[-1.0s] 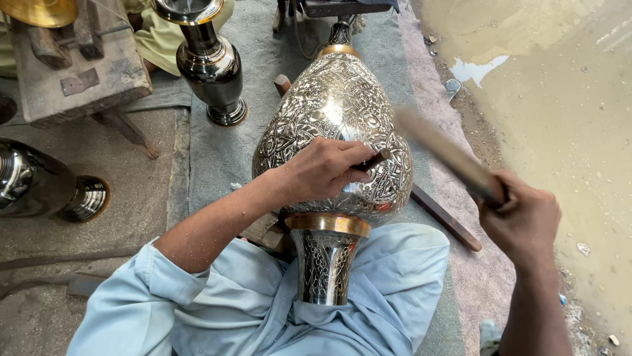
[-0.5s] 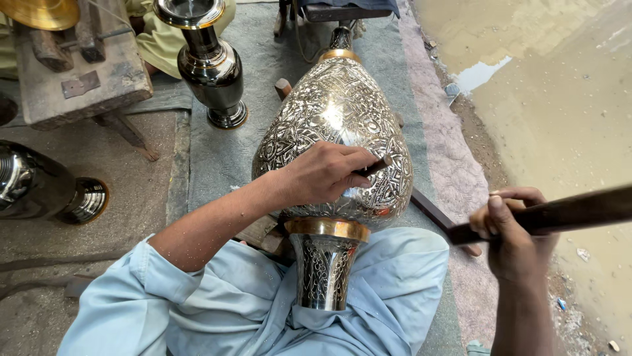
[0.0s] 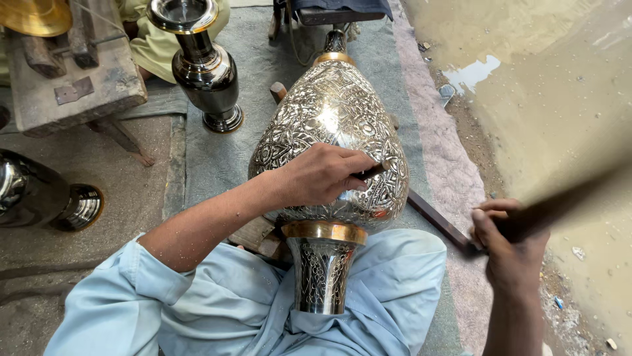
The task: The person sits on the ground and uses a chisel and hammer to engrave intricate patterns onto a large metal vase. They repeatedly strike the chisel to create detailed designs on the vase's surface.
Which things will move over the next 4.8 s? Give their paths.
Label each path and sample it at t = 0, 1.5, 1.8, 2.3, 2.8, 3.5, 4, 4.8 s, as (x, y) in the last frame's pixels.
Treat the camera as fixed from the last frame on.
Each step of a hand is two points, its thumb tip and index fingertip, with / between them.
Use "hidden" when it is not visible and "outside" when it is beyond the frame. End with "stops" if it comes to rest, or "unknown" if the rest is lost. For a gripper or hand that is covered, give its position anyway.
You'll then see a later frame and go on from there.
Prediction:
dark wooden striking stick: (553, 208) (492, 208) (530, 241) (462, 212) (439, 224) (443, 245) (550, 268) (544, 274)
small metal chisel: (370, 171) (370, 177) (372, 180) (375, 183) (372, 189) (365, 187) (373, 197) (378, 199)
left hand: (363, 186)/(374, 166) (362, 193)/(373, 175) (362, 192)/(372, 177) (360, 197)/(371, 180) (358, 202)/(375, 186) (362, 203)/(374, 184) (369, 210)/(381, 193) (370, 210)/(382, 195)
right hand: (468, 210)/(472, 203) (458, 229)/(463, 217) (457, 233)/(461, 224) (456, 231)/(461, 225) (456, 241)/(461, 225) (417, 262)/(421, 262) (488, 249)/(500, 253) (464, 240)/(470, 235)

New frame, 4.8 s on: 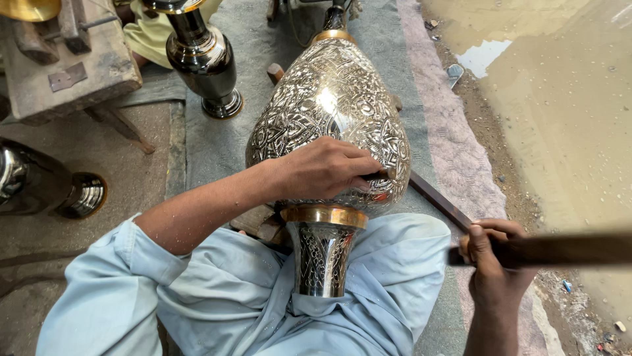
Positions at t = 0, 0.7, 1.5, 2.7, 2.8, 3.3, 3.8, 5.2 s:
dark wooden striking stick: (548, 250) (467, 198) (496, 215) (432, 204) (520, 224) (473, 235) (477, 228) (480, 254)
left hand: (365, 186)/(378, 170) (361, 188)/(371, 170) (360, 191)/(372, 172) (361, 187)/(375, 168) (361, 185)/(374, 167) (361, 189)/(378, 174) (358, 187)/(377, 173) (351, 125)/(362, 124)
right hand: (464, 216)/(471, 212) (444, 229)/(453, 221) (467, 231)/(470, 229) (437, 220)/(446, 213) (440, 218)/(450, 211) (432, 228)/(439, 222) (431, 224)/(440, 218) (444, 246)/(452, 239)

